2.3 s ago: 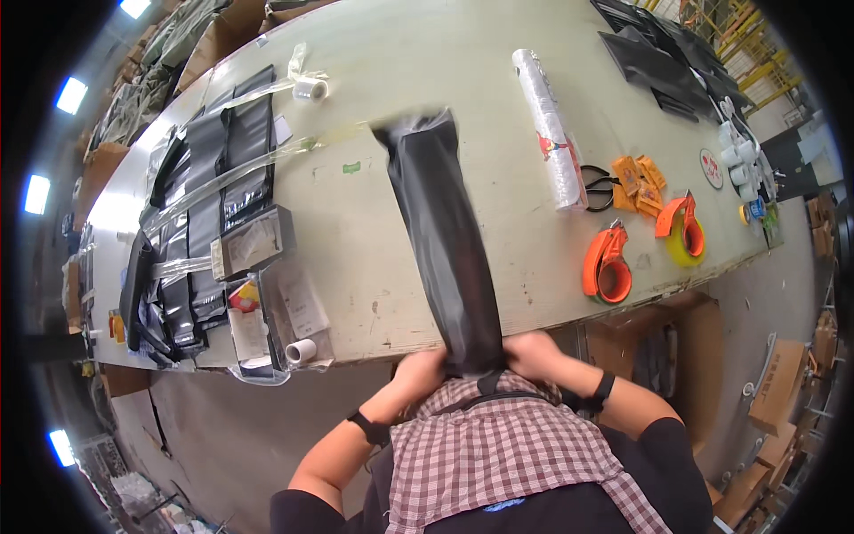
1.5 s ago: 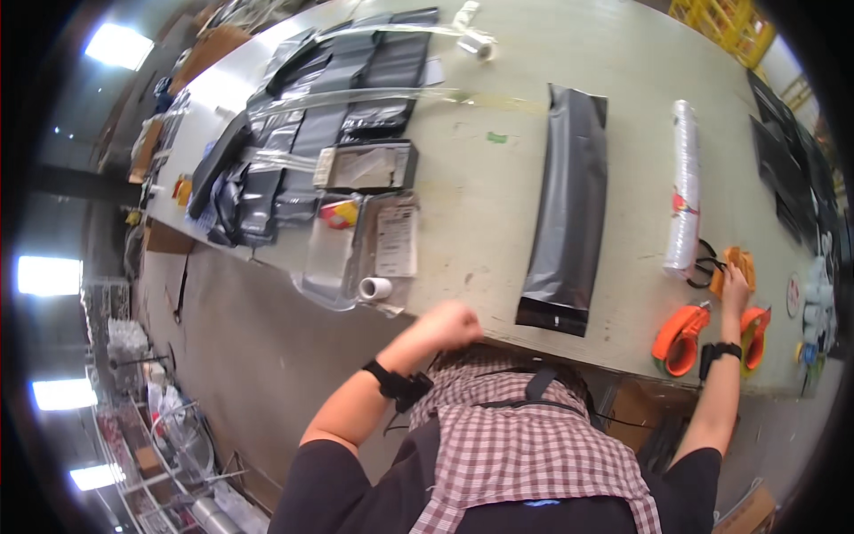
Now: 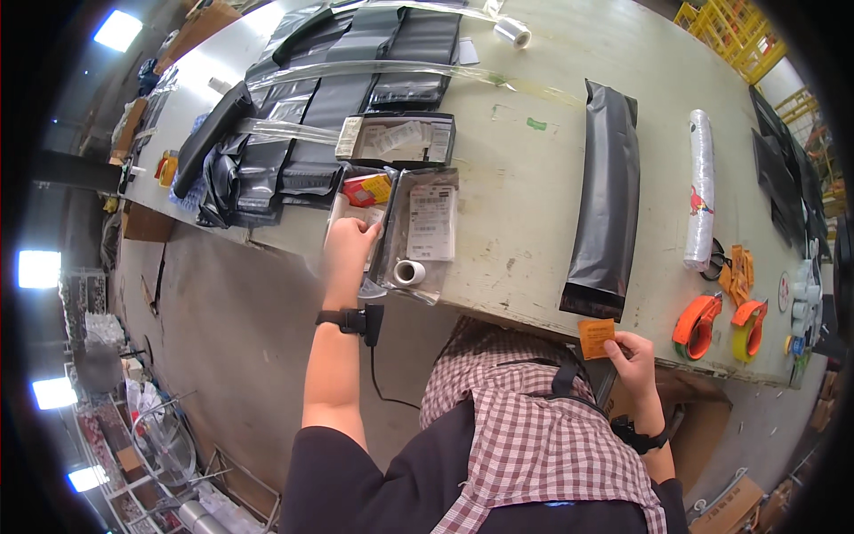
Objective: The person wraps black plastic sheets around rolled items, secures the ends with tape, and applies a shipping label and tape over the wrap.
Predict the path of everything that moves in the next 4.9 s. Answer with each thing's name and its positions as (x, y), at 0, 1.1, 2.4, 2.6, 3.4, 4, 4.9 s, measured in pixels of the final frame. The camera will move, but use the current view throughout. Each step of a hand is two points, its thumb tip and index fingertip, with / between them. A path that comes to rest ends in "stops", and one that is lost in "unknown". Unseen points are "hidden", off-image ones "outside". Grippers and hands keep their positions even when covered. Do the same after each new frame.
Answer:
black plastic mailer bag: (607, 200) (615, 197) (610, 208) (609, 211) (706, 204) (611, 173) (598, 220)
small orange packet: (596, 338) (580, 299) hidden hidden hidden hidden hidden
left hand: (379, 223)/(365, 228) (587, 276)/(584, 276) (593, 312)/(594, 307) (473, 362)/(475, 354) (653, 230)/(658, 231) (564, 222)/(550, 219) (438, 218)/(429, 214)
right hand: (608, 339)/(608, 339) (587, 296)/(581, 293) (608, 294)/(595, 301) (619, 302)/(611, 299) (713, 256)/(718, 261) (599, 235)/(602, 244) (617, 324)/(608, 324)

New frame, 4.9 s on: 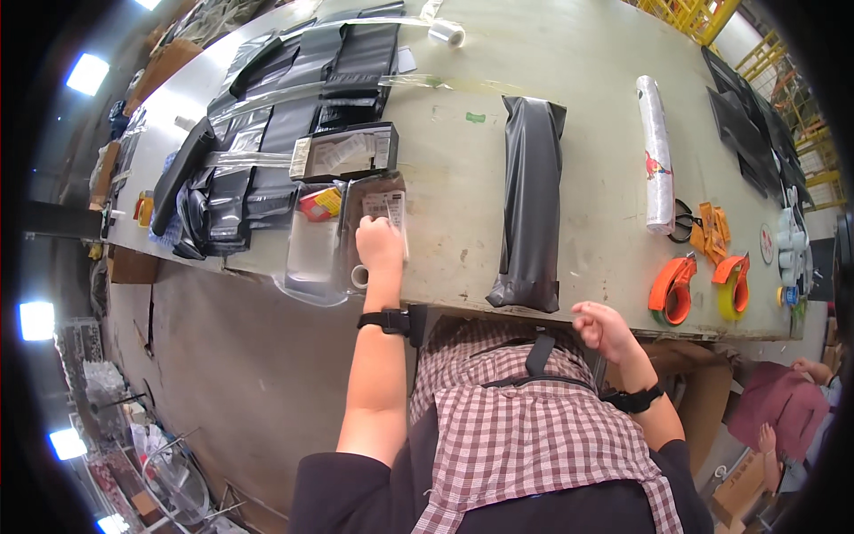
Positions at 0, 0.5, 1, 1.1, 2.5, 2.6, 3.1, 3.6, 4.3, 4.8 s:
black plastic mailer bag: (532, 203) (532, 203) (532, 203) (532, 203) (532, 203) (532, 203) (526, 185) (565, 251) (514, 257) (463, 245)
orange tape dispenser: (673, 290) (673, 290) (673, 290) (673, 290) (673, 290) (673, 290) (668, 281) (640, 324) (546, 361) (489, 362)
white shipping label: (387, 214) (561, 235) (558, 229) (558, 228) (569, 193) (558, 204) (528, 205) (565, 284) (511, 270) (443, 250)
left hand: (395, 222)/(386, 219) (538, 272)/(540, 248) (527, 274)/(527, 275) (526, 274)/(526, 275) (354, 403)/(349, 396) (423, 346)/(424, 341) (526, 224)/(536, 175) (583, 285)/(571, 246) (473, 328)/(464, 320) (416, 326)/(419, 315)
right hand: (588, 302)/(579, 303) (564, 231)/(548, 228) (558, 222)/(559, 220) (559, 221)/(560, 220) (588, 213)/(573, 191) (577, 225)/(555, 205) (661, 280)/(671, 285) (642, 357)/(644, 341) (557, 369)/(565, 362) (497, 360)/(507, 350)

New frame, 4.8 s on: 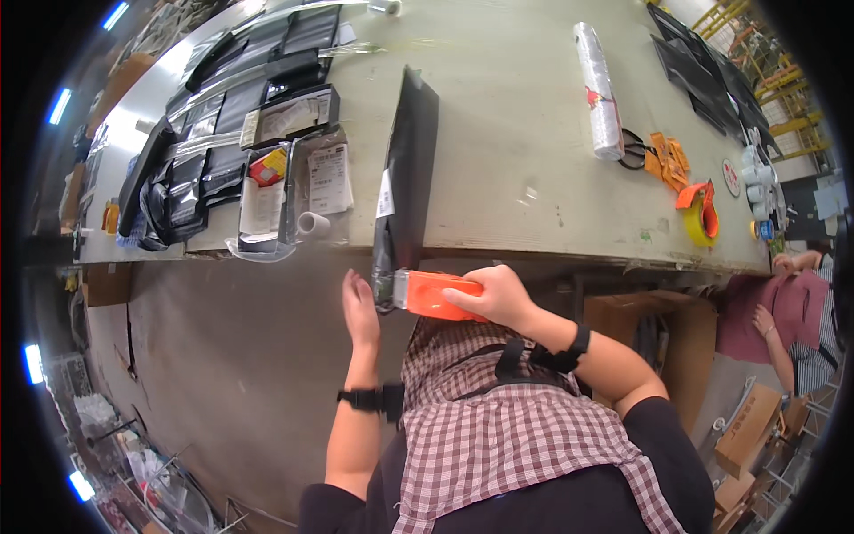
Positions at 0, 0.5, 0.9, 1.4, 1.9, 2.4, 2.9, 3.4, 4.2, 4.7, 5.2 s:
black plastic mailer bag: (406, 190) (385, 183) (456, 193) (489, 172) (536, 153) outside hidden hidden hidden hidden hidden
black plastic mailer bag: hidden hidden hidden hidden hidden hidden hidden hidden (305, 48) (433, 101) (497, 79)
white wrapped roll with parrot print: (598, 91) (598, 91) (598, 91) (598, 91) (598, 91) (598, 91) (598, 91) (561, 85) (541, 124) (563, 136) (595, 231)
orange tape dispenser: (440, 295) (410, 284) (490, 292) (659, 233) (657, 217) stops
white shipping label: (386, 195) (422, 194) (453, 194) (494, 195) hidden hidden hidden hidden hidden hidden hidden
left hand: (368, 278)/(373, 270) (407, 291)/(359, 262) (433, 295)/(400, 265) (469, 277)/(470, 261) (504, 296)/(505, 268) (436, 220)/(436, 205) (441, 203)/(443, 193) (257, 105)/(262, 88) (297, 88)/(298, 81) (489, 165)/(487, 157) (523, 140)/(525, 136)
right hand: (450, 294)/(462, 288) (418, 276)/(436, 281) (495, 293)/(515, 286) (637, 244)/(656, 238) (539, 245)/(526, 234) outside (661, 149)/(664, 152) (564, 129)/(589, 109) (555, 206)/(583, 176) (568, 202)/(579, 185) (606, 319)/(616, 285)

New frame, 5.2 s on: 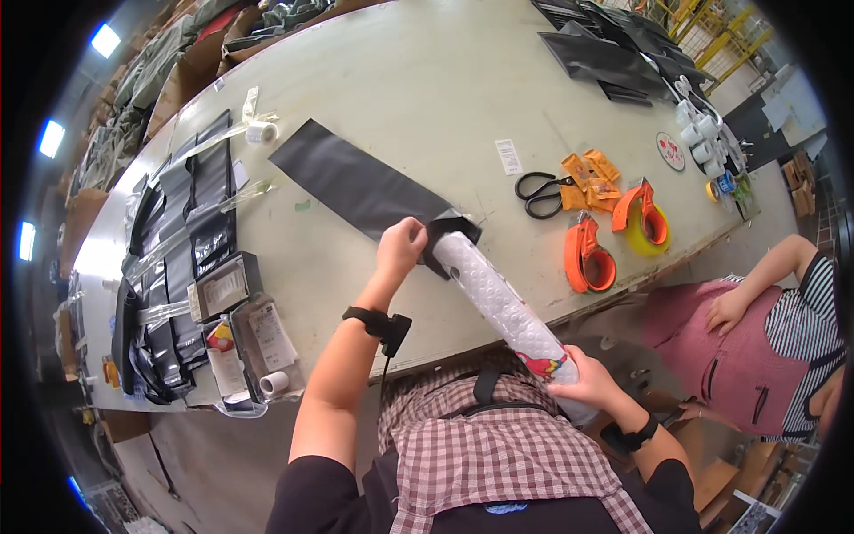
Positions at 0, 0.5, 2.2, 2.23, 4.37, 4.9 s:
black plastic mailer bag: (371, 191) (407, 137) (392, 213) stops
white wrapped roll with parrot print: (511, 320) (431, 283) hidden hidden hidden hidden
small orange packet: hidden hidden (592, 151) (589, 152) (463, 352) (456, 351)
small white paper slip: hidden hidden hidden hidden (256, 370) (233, 357)
left hand: (426, 233)/(427, 227) (380, 233)/(367, 215) (345, 342)/(340, 342) (307, 330)/(303, 331) (253, 361)/(247, 359) (245, 358)/(245, 359)
right hand: (551, 390)/(559, 346) (465, 335)/(466, 317) (579, 151)/(585, 146) (578, 150)/(581, 147) (468, 346)/(464, 349) (461, 346)/(457, 347)

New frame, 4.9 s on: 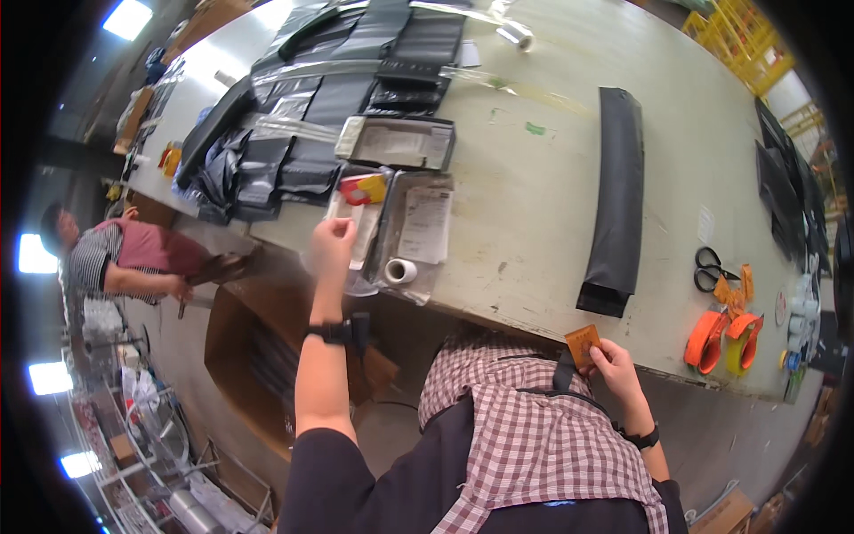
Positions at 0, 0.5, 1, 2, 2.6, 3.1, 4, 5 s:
black plastic mailer bag: (618, 200) (617, 197) (621, 190) (600, 190) (597, 201) (594, 208) (642, 205) (576, 216)
small orange packet: (583, 346) (606, 321) (584, 299) hidden hidden hidden hidden hidden
small white paper slip: (352, 218) (598, 351) (583, 316) hidden hidden hidden hidden hidden
left hand: (367, 226)/(363, 227) (593, 280)/(603, 264) (599, 272)/(597, 270) (555, 276)/(553, 283) (588, 304)/(587, 298) (498, 353)/(501, 346) (604, 269)/(615, 266) (470, 226)/(460, 211)
right hand: (592, 344)/(583, 343) (610, 324)/(610, 325) (598, 290)/(600, 288) (587, 288)/(585, 266) (596, 293)/(584, 302) (603, 294)/(589, 303) (660, 289)/(665, 295) (589, 297)/(594, 268)

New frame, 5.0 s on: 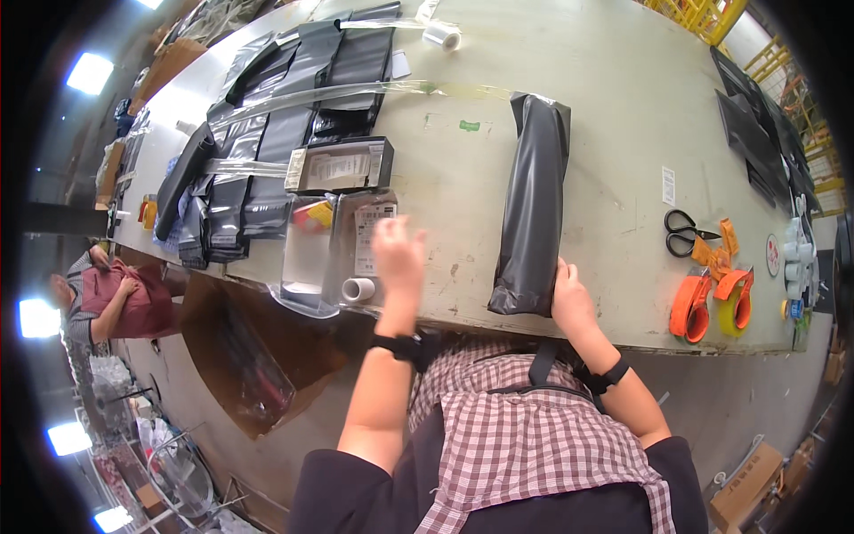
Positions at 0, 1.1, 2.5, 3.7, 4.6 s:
white shipping label: (372, 235) (376, 237) (552, 214) (519, 281) (541, 196)
left hand: (426, 232)/(413, 220) (381, 232)/(372, 235) (524, 262)/(524, 264) (519, 289)/(515, 286) (538, 213)/(545, 172)
right hand: (560, 284)/(561, 254) (541, 260)/(534, 255) (563, 188)/(559, 180) (536, 279)/(527, 286) (582, 276)/(571, 257)

